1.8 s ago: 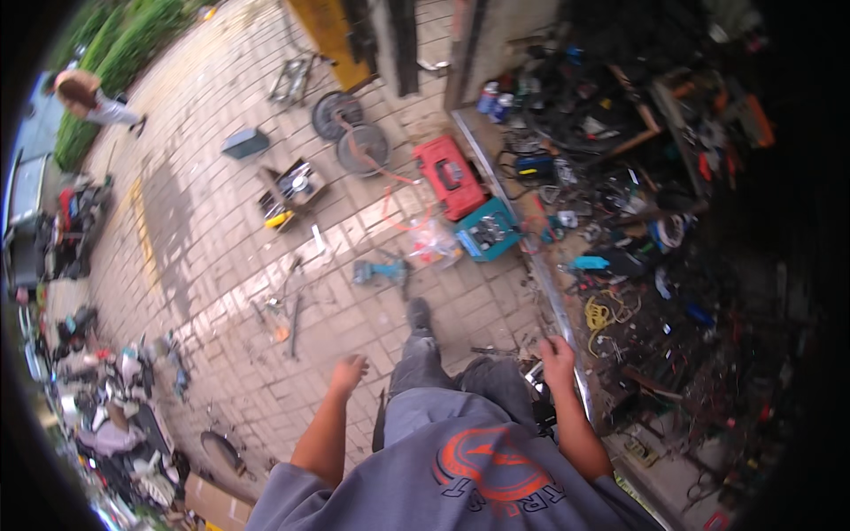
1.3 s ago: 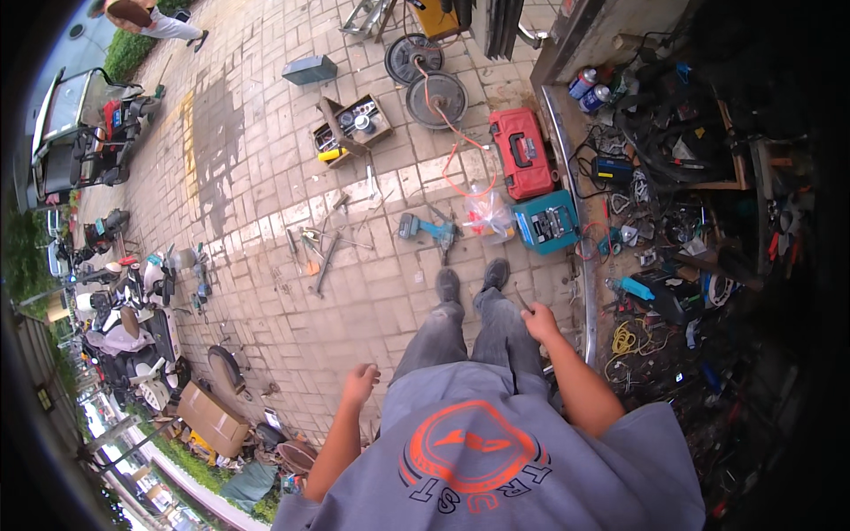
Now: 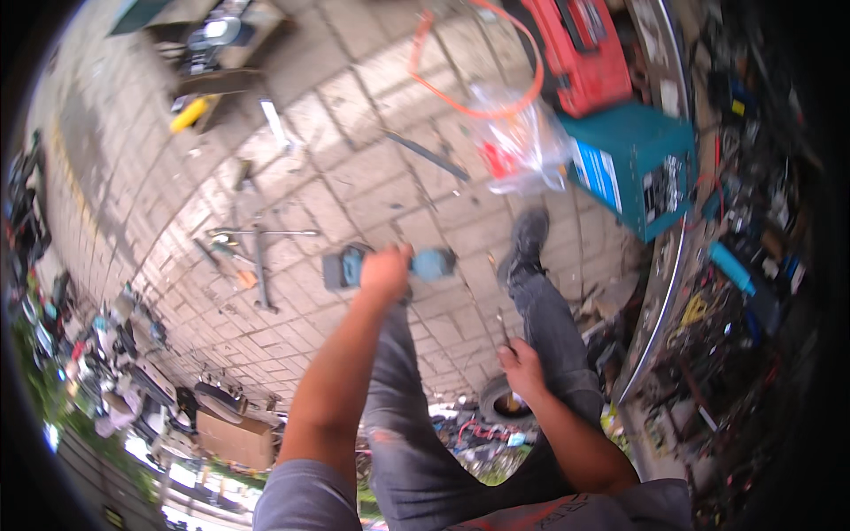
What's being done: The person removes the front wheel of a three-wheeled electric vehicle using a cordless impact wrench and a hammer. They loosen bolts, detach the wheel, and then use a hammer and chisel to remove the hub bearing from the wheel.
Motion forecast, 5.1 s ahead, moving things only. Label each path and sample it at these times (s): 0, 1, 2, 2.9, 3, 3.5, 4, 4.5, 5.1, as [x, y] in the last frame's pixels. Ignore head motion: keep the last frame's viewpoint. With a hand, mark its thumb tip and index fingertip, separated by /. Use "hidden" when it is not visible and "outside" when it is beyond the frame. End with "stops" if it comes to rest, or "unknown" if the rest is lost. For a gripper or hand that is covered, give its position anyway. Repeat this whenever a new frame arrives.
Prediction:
teal cordless impact wrench: [396, 265] hidden hidden [18, 233] [19, 225] [33, 190] [53, 173] [59, 172] [46, 173]
left hand: [401, 267]/[402, 257] [96, 366]/[105, 354] [48, 296]/[56, 296] [18, 230]/[20, 232] [19, 221]/[21, 223] [32, 188]/[35, 189] [52, 171]/[55, 171] [59, 173]/[61, 175] [32, 174]/[32, 175]
right hand: [499, 351]/[499, 349] [403, 105]/[431, 107] [41, 117]/[45, 114] unknown

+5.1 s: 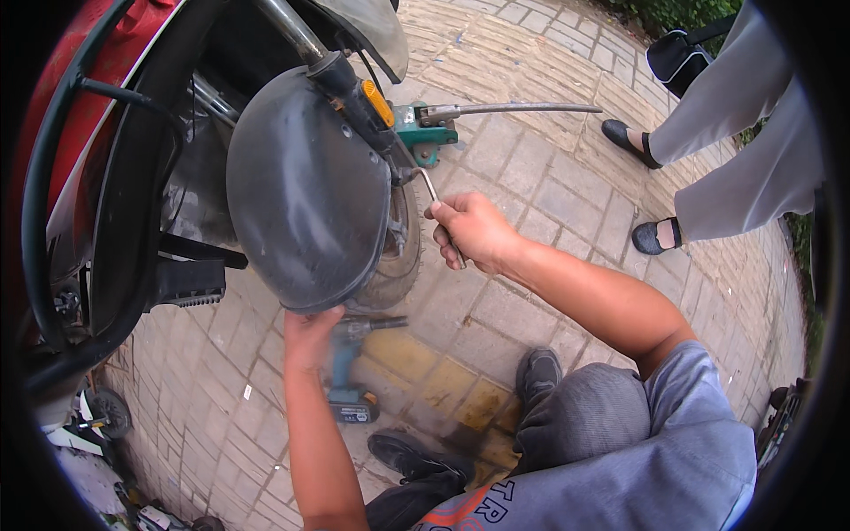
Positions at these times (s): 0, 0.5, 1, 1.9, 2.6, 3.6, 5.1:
teal cordless impact wrench: [345, 361] [345, 361] [345, 361] [345, 361] [351, 349] [325, 313] [340, 316]
L-shaped metal socket wrench: [430, 187] [439, 182] [446, 177] hidden hidden hidden hidden
front wheel with black fender: [323, 196] [325, 198] [332, 199] [427, 188] [394, 159] stops
left hand: [338, 307]/[324, 279] [348, 309]/[328, 281] [358, 297]/[330, 278] [467, 258]/[434, 215] [364, 358]/[346, 350] [349, 309]/[332, 313] [358, 301]/[341, 309]
right hand: [432, 204]/[430, 225] [446, 204]/[434, 208] [446, 204]/[444, 201] [444, 161]/[440, 150] [446, 153]/[447, 149] [438, 153]/[442, 151] [453, 131]/[459, 138]

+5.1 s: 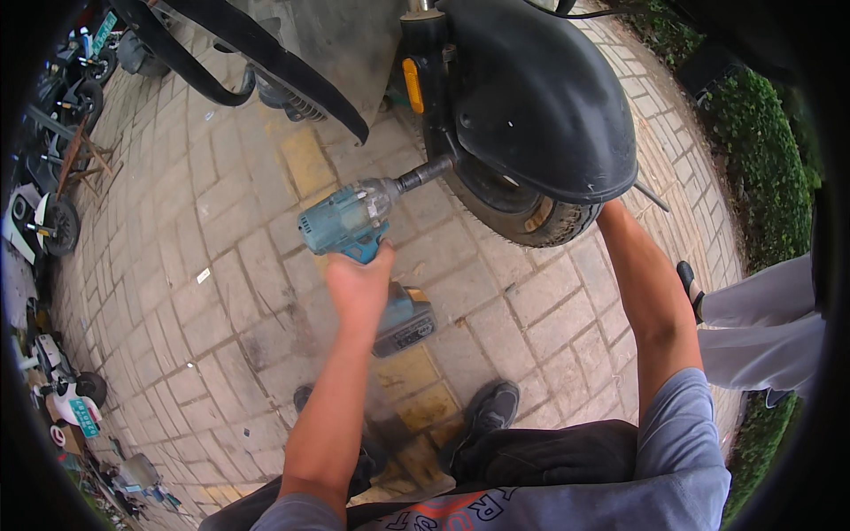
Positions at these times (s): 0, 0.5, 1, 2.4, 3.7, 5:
teal cordless impact wrench: [361, 244] [356, 240] [351, 239] [318, 271] [314, 311] [314, 311]
front wheel with black fender: [534, 133] [534, 133] [534, 133] [534, 133] [521, 154] [531, 117]
left hand: [386, 241]/[361, 240] [382, 240]/[358, 239] [376, 240]/[360, 238] [339, 259]/[302, 257] [531, 273]/[509, 208] [389, 420]/[362, 406]
right hand: [551, 146]/[550, 155] [554, 141]/[552, 154] [546, 156]/[543, 170] [549, 155]/[545, 175] [498, 263]/[513, 218] [448, 425]/[463, 406]

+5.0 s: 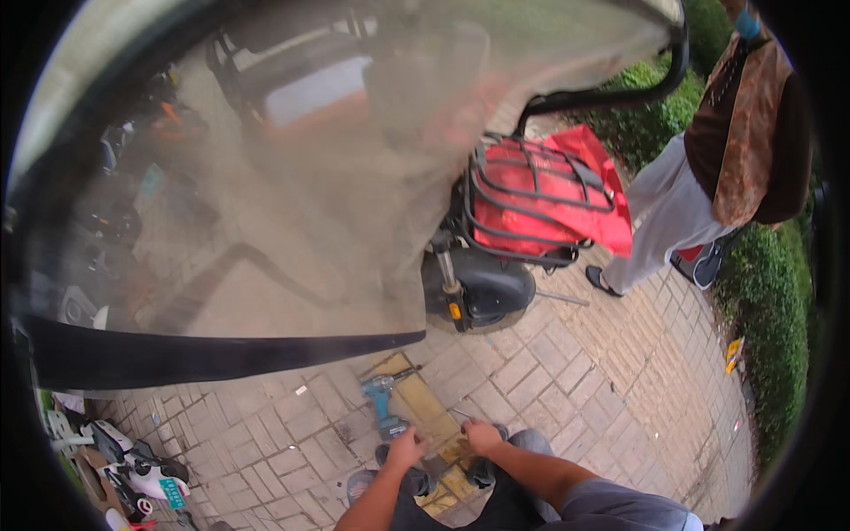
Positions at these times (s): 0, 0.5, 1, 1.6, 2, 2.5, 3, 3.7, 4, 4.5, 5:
left hand: [428, 442]/[415, 440] outside outside unknown
right hand: [453, 442]/[459, 434] outside [319, 503]/[327, 495] outside unknown

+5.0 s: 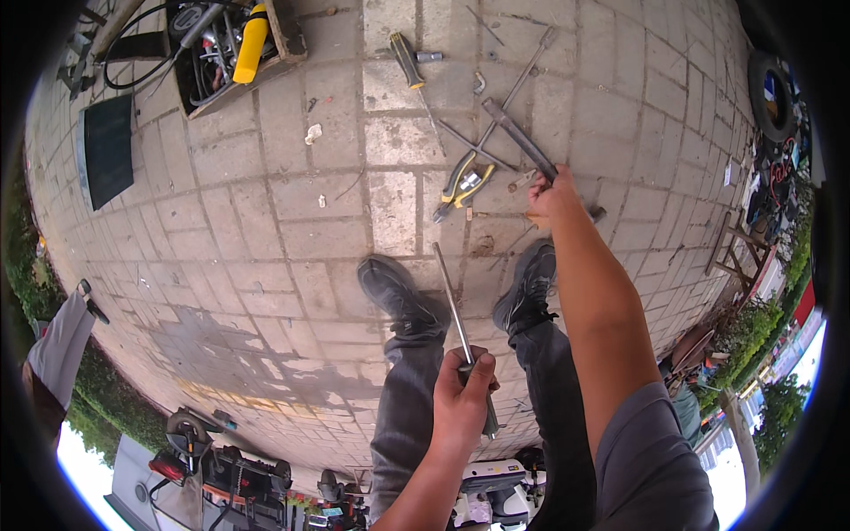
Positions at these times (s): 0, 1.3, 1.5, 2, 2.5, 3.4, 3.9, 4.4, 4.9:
green-handled screwdriver: [470, 361] [188, 522] [190, 506] [213, 491] [182, 482] [176, 461] [178, 441] stops
metal-handled hammer: [538, 157] hidden hidden hidden [89, 389] [169, 468] [189, 463] stops
left hand: [488, 356]/[485, 359] [191, 516]/[196, 500] [194, 499]/[210, 495] [206, 479]/[216, 478] [183, 474]/[184, 471] [177, 453]/[176, 448] [182, 439]/[181, 435] stops
right hand: [559, 168]/[539, 175] [93, 423]/[86, 408] [75, 397]/[70, 386] [78, 406]/[75, 401] [84, 390]/[81, 388] [161, 468]/[160, 466] [183, 466]/[184, 465] [181, 463]/[183, 462] [184, 469]/[192, 468]

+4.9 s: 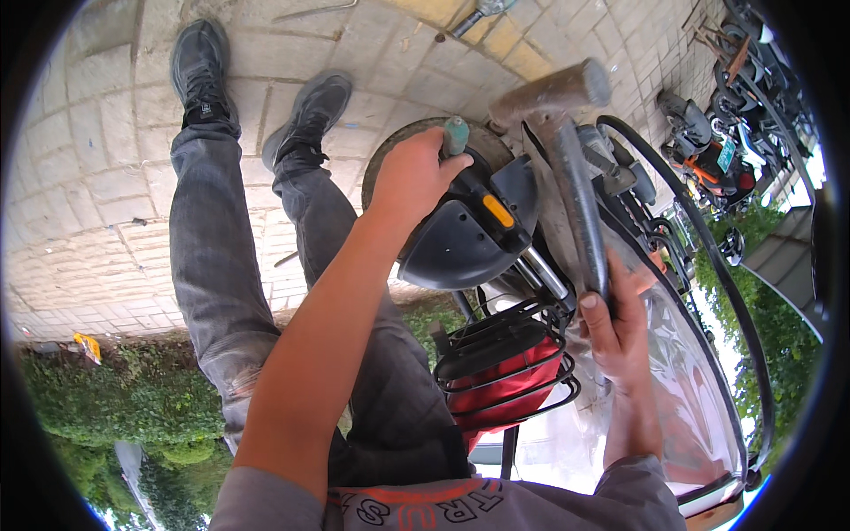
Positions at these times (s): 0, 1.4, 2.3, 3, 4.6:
green-handled screwdriver: [453, 141] [453, 159] [452, 152] [456, 161] [452, 197]
metal-handled hammer: [576, 192] [527, 185] [537, 168] [551, 162] [485, 204]
left hand: [466, 161]/[447, 151] [464, 176]/[445, 164] [450, 183]/[444, 154] [451, 174]/[452, 155] [360, 389]/[346, 363]
right hand: [583, 296]/[596, 252] [564, 273]/[576, 219] [553, 270]/[570, 218] [563, 268]/[584, 215] [505, 258]/[522, 224]

